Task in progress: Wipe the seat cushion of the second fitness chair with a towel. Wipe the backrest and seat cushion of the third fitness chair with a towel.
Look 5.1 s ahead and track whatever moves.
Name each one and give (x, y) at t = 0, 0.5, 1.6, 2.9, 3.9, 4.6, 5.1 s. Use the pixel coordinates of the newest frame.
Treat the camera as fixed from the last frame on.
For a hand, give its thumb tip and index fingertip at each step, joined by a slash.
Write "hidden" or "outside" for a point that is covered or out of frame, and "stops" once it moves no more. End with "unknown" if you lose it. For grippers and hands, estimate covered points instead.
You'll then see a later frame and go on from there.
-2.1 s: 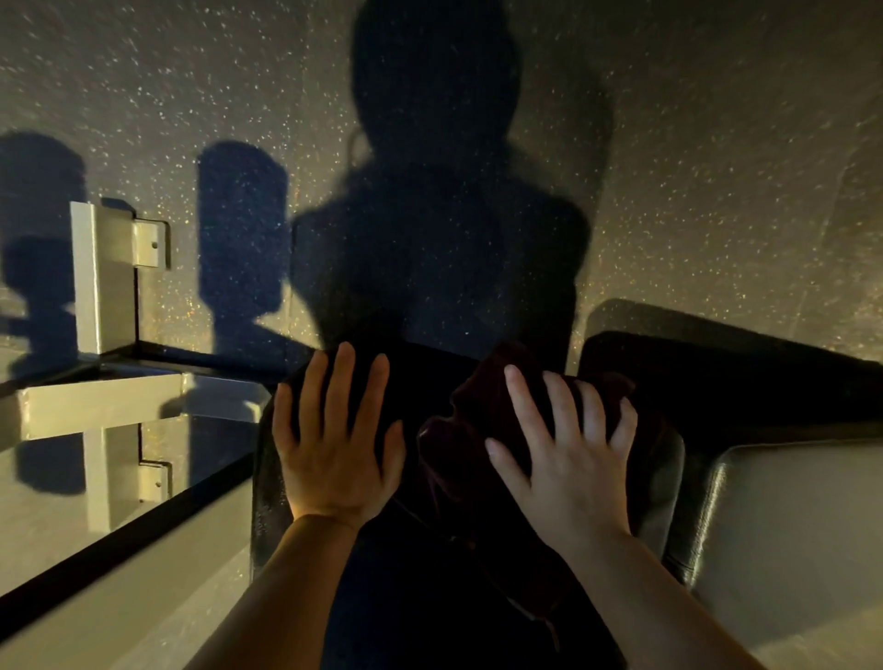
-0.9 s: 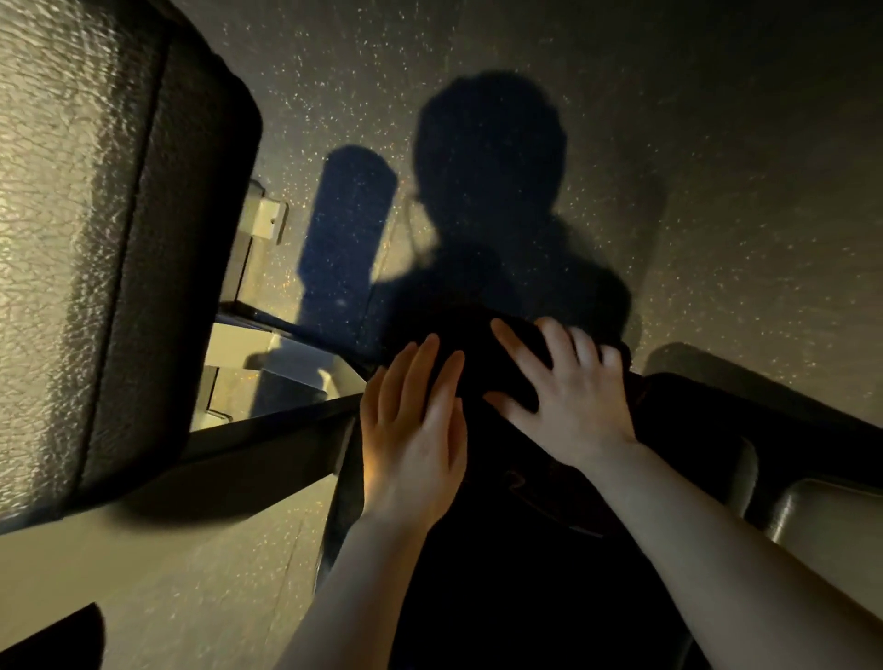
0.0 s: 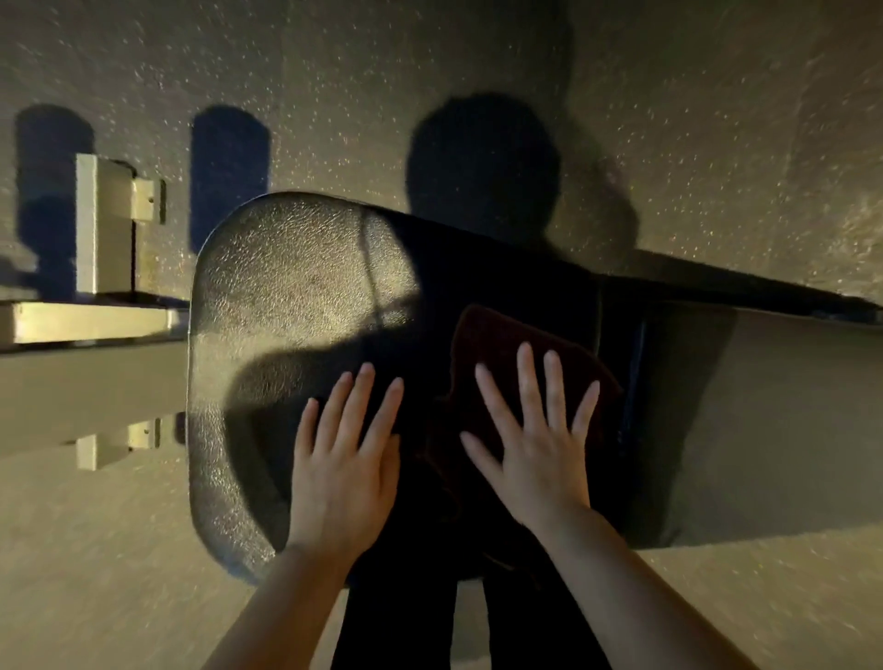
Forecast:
brown towel: (517, 421) (347, 348) (465, 490) (431, 502) hidden hidden hidden
left hand: (389, 436)/(388, 379) (256, 481)/(230, 439) (330, 541)/(256, 450) (280, 641)/(264, 596) unknown
right hand: (467, 434)/(486, 364) (264, 348)/(262, 271) (438, 500)/(467, 439) (398, 531)/(388, 471) unknown

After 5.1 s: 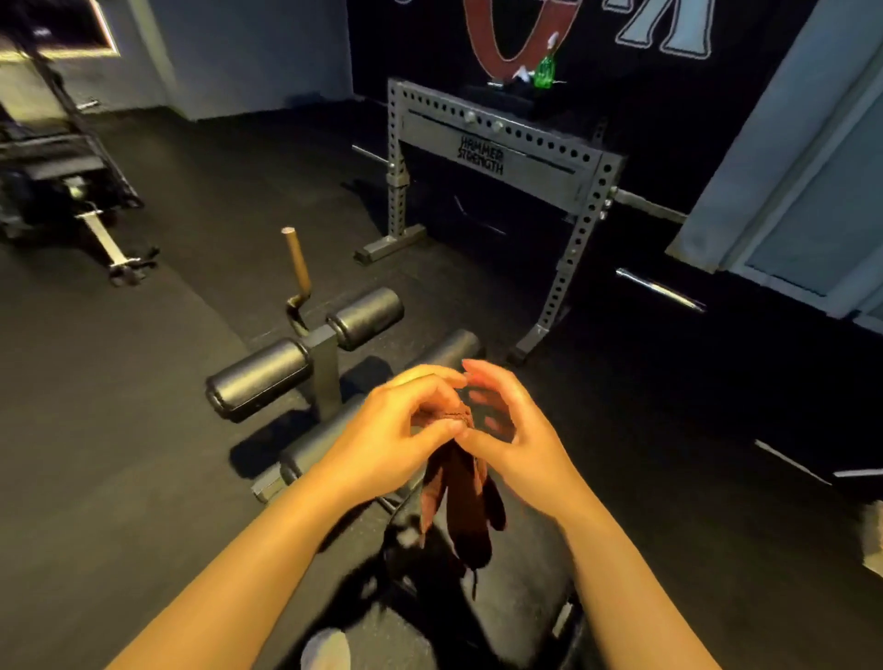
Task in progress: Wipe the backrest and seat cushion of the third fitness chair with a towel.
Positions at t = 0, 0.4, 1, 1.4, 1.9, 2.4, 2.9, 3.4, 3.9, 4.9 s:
brown towel: (461, 490) (125, 471) outside outside outside outside outside (19, 117) (21, 128) (51, 164)
left hand: (461, 421)/(467, 419) (133, 402)/(116, 401) outside outside outside outside outside outside outside (36, 166)/(29, 169)
right hand: (449, 428)/(454, 368) (140, 405)/(142, 410) outside outside outside outside (15, 94)/(17, 93) (50, 109)/(50, 108) (54, 124)/(50, 119) (69, 165)/(54, 164)

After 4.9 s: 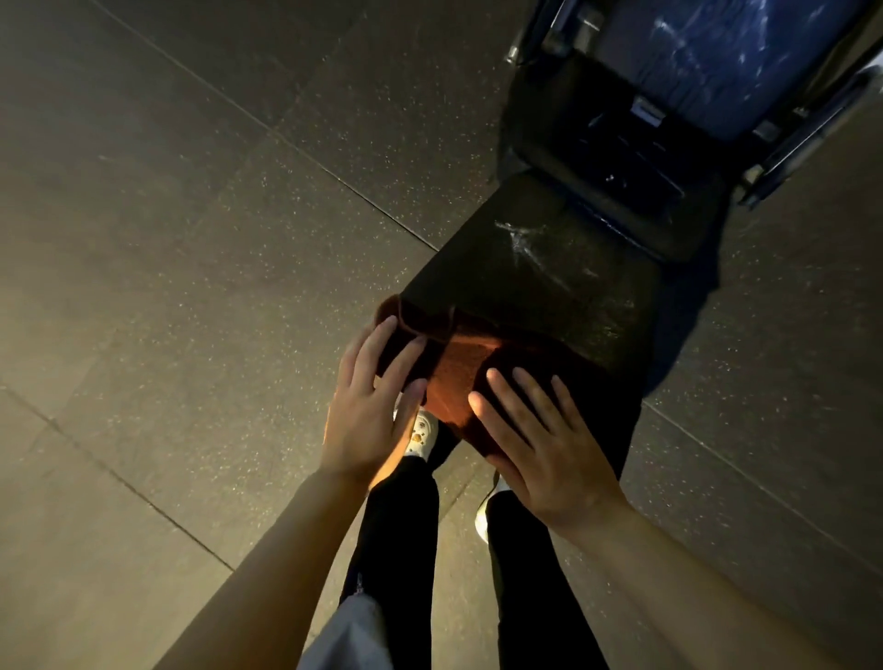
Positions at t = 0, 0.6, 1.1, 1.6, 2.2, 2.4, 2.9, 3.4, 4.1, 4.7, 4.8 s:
brown towel: (476, 380) (469, 357) (516, 396) (514, 393) (524, 426) (505, 400) (490, 379) (542, 423) (536, 401) (556, 417) (566, 420)
left hand: (420, 376)/(417, 339) (406, 376)/(413, 326) (472, 413)/(488, 361) (482, 410)/(492, 351) (495, 441)/(516, 383) (434, 396)/(446, 334) (434, 395)/(442, 337) (536, 466)/(541, 400) (560, 483)/(538, 393) (624, 464)/(555, 394) (632, 439)/(569, 388)
right hand: (486, 449)/(481, 386) (422, 409)/(418, 338) (526, 458)/(552, 409) (492, 441)/(530, 382) (540, 484)/(561, 429) (484, 448)/(485, 378) (452, 416)/(464, 355) (559, 491)/(587, 440) (588, 406)/(603, 376) (601, 392)/(590, 346) (606, 391)/(585, 343)

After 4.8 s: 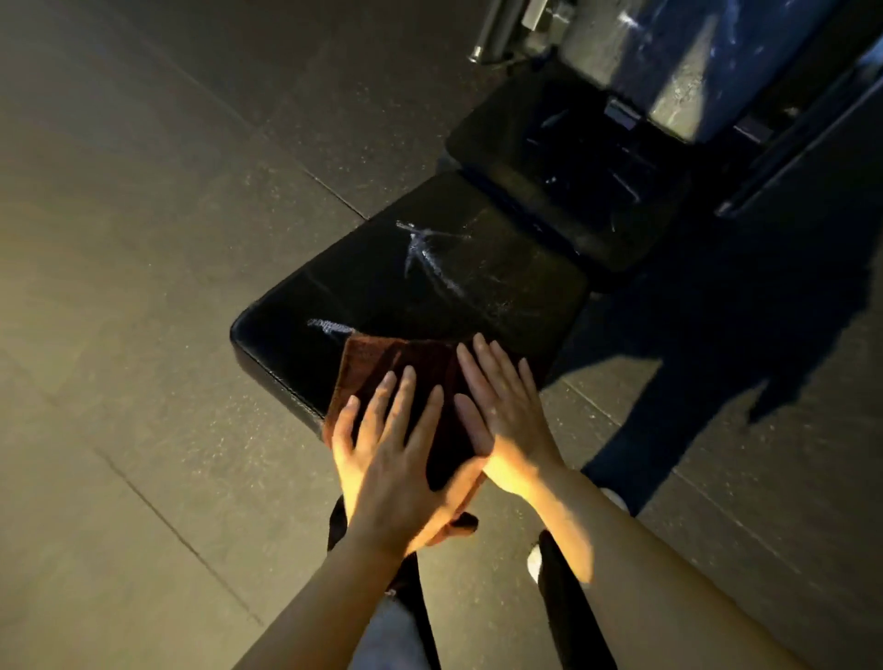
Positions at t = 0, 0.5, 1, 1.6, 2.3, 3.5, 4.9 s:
brown towel: (421, 421) (430, 410) (438, 405) (458, 400) (472, 405) (515, 363) (547, 356)
left hand: (478, 445)/(436, 388) (458, 432)/(438, 385) (454, 409)/(421, 379) (460, 394)/(419, 390) (467, 406)/(422, 398) (510, 375)/(483, 366) (515, 444)/(441, 482)
right hand: (459, 392)/(462, 342) (466, 388)/(464, 341) (483, 408)/(458, 350) (503, 392)/(461, 349) (514, 404)/(465, 370) (536, 356)/(506, 333) (504, 384)/(488, 381)

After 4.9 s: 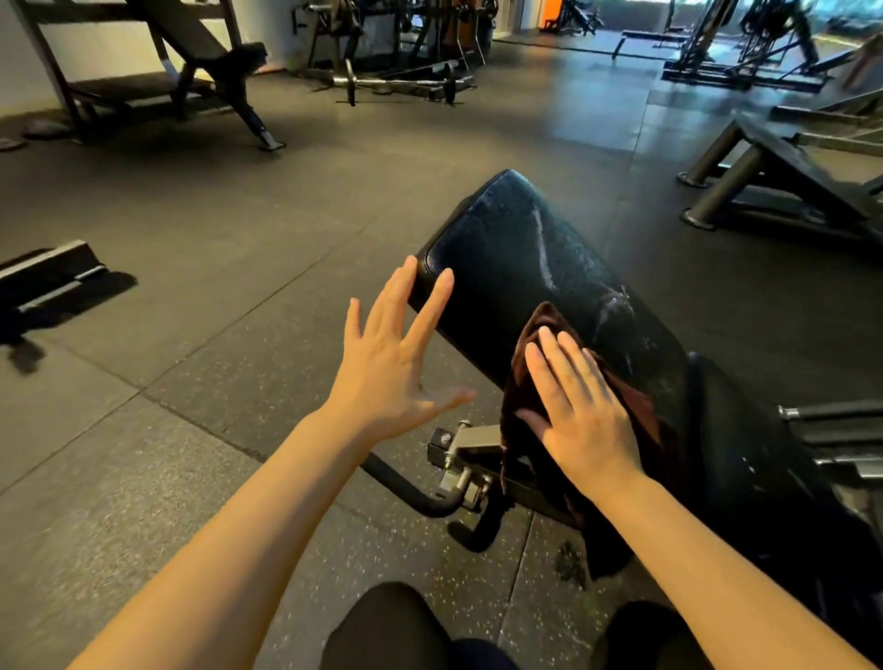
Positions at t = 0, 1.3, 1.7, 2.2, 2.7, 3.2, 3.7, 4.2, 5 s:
brown towel: (579, 428) (604, 422) (664, 476) (637, 454) (613, 409) (608, 386) (556, 352) (603, 390) (608, 401)
left hand: (475, 388)/(444, 270) (541, 303)/(535, 274) (544, 313)/(540, 279) (538, 307)/(537, 277) (537, 303)/(544, 254) (534, 301)/(532, 266) (512, 257)/(513, 215) (501, 263)/(497, 254) (508, 265)/(496, 252)
right hand: (520, 405)/(538, 335) (532, 422)/(559, 345) (597, 484)/(622, 400) (589, 469)/(614, 386) (555, 330)/(539, 281) (576, 328)/(567, 290) (488, 255)/(467, 208) (570, 342)/(554, 299) (575, 331)/(554, 288)

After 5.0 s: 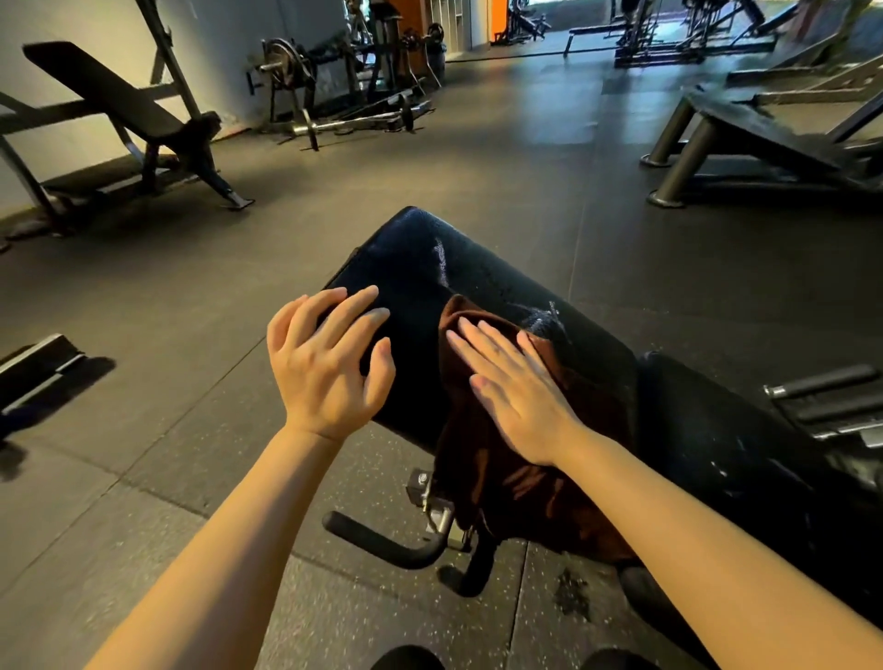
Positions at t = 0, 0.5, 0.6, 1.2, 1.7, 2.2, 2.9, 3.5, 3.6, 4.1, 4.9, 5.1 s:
brown towel: (524, 442) (634, 509) (610, 508) (640, 546) (672, 600) (663, 578) (705, 618) outside outside outside outside outside
left hand: (381, 321)/(381, 304) (459, 377)/(448, 348) (460, 376)/(450, 344) (552, 463)/(545, 419) (539, 445)/(539, 421) (601, 515)/(594, 466) (646, 551)/(635, 481) (735, 605)/(740, 556) (734, 600)/(738, 553) (733, 604)/(735, 558) (790, 649)/(789, 606) (787, 651)/(800, 615)
right hand: (477, 372)/(453, 329) (604, 439)/(606, 404) (566, 433)/(566, 393) (642, 520)/(653, 465) (621, 574)/(689, 511) (609, 593)/(656, 502) (654, 635)/(686, 541) outside/(868, 665) outside outside/(806, 633) outside outside

